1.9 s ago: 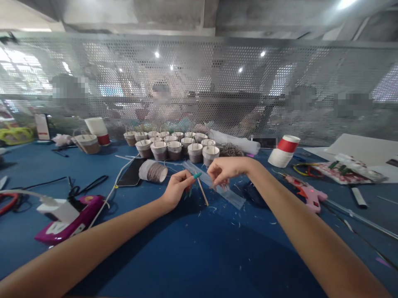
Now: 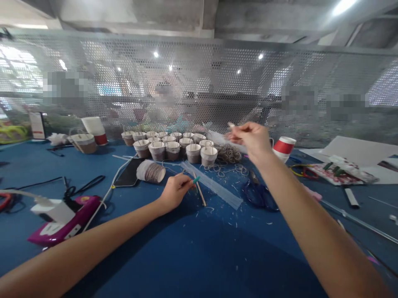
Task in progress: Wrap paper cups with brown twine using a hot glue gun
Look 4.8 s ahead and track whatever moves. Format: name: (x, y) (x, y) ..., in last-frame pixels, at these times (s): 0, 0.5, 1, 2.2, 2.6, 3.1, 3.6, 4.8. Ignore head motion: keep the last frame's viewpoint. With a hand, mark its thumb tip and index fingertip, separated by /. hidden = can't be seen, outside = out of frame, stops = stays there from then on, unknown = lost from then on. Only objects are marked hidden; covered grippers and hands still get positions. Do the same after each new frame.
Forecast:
long thin white stick: hidden hidden hidden (221, 157) (221, 153) (234, 127) hidden hidden
clear plastic ruler: (214, 186) (214, 186) (214, 186) (219, 181) stops
left hand: (194, 182)/(196, 189) (196, 184)/(197, 185) (191, 173)/(192, 169) (179, 182)/(185, 170) (177, 181)/(178, 176) (185, 182)/(189, 176) (210, 142)/(215, 137) (180, 163)/(184, 164)
right hand: (226, 129)/(236, 132) (233, 183)/(241, 175) (217, 204)/(228, 196) (222, 170)/(223, 173) (225, 168)/(228, 170) (237, 150)/(243, 153) (214, 143)/(217, 146) (251, 156)/(252, 155)

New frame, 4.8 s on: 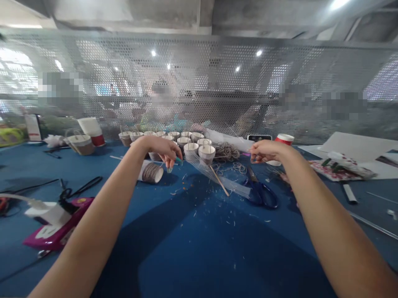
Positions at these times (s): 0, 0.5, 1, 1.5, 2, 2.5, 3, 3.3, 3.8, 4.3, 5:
pink hot glue gun: (304, 191) (304, 191) (304, 191) (298, 190) (300, 189) (286, 173) (271, 156) (267, 160) (273, 158) (294, 149) (280, 156)
long thin white stick: hidden hidden (194, 103) (179, 188) (207, 240) (202, 230) (183, 239) (190, 219) stops
left hand: (176, 163)/(181, 163) (179, 169)/(183, 167) (206, 128)/(210, 130) (211, 147)/(208, 149) (222, 201)/(214, 203) (214, 201)/(209, 202) (209, 198)/(200, 204) (201, 172)/(195, 173) (215, 123)/(214, 133) (222, 105)/(223, 114) (246, 158)/(246, 149)

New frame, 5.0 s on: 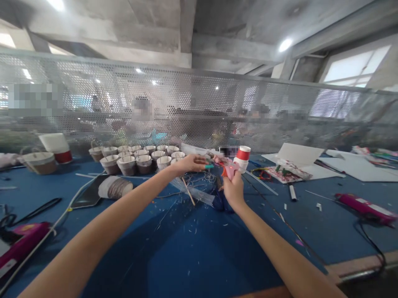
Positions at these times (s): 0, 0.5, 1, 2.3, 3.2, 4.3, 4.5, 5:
pink hot glue gun: (229, 166) (229, 166) (252, 162) hidden (217, 171) (215, 172) stops
long thin white stick: (152, 232) (152, 232) (152, 232) (152, 232) hidden (172, 243) stops
left hand: (208, 169)/(209, 161) (195, 161)/(198, 156) (196, 164)/(193, 161) (167, 162)/(165, 165) (178, 194)/(177, 198) (187, 196)/(183, 202) stops
right hand: (225, 177)/(228, 173) (226, 176)/(229, 172) (243, 171)/(251, 164) unknown

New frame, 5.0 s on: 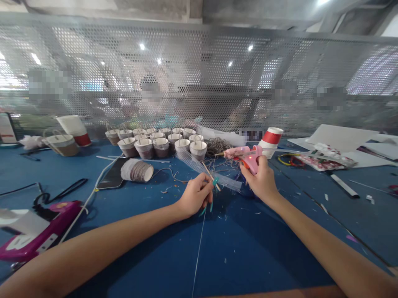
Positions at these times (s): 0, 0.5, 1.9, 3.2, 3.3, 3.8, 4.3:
right hand: (241, 165)/(254, 164) (241, 165)/(254, 164) (240, 166)/(252, 166) (237, 166)/(252, 166) (237, 165)/(253, 165) (235, 169)/(250, 166) (233, 170)/(247, 166)

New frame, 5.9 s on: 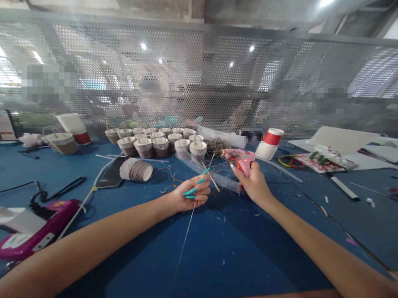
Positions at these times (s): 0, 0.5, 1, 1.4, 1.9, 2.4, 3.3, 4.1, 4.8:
pink hot glue gun: (243, 158) (236, 161) (235, 162) (242, 159) (246, 157) (244, 159) (239, 160) stops
long thin white stick: (189, 223) (185, 223) (183, 223) (182, 223) (188, 223) (197, 222) (201, 223) (209, 223) (211, 223)
left hand: (208, 179)/(200, 181) (205, 180)/(198, 178) (206, 180)/(198, 178) (207, 182)/(198, 179) (210, 182)/(203, 180) (213, 176)/(211, 181) (211, 178)/(213, 181) (214, 180)/(213, 182) (214, 181)/(212, 185)

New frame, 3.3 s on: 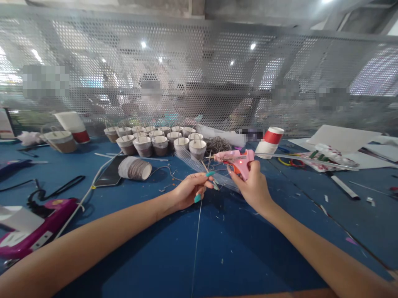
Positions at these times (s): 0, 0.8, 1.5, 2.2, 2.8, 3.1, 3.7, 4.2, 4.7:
pink hot glue gun: (238, 159) (238, 159) (237, 159) (238, 158) (240, 157) (243, 158) (291, 161) (260, 186) (260, 186)
long thin white stick: (199, 222) (208, 222) (209, 222) (207, 222) (209, 221) (205, 223) (196, 222) (212, 215) (205, 192)
left hand: (210, 177)/(212, 180) (213, 179)/(211, 181) (213, 180)/(211, 184) (213, 181)/(210, 182) (214, 182)/(211, 183) (217, 184)/(212, 185) (210, 176)/(208, 176) (215, 177)/(212, 180) (206, 162)/(205, 166)
right hand: (230, 171)/(246, 170) (229, 171)/(246, 169) (229, 170)/(245, 169) (229, 170)/(244, 169) (230, 167)/(242, 169) (233, 165)/(243, 168) (277, 164)/(285, 171) (224, 171)/(222, 179) (199, 176)/(200, 188)

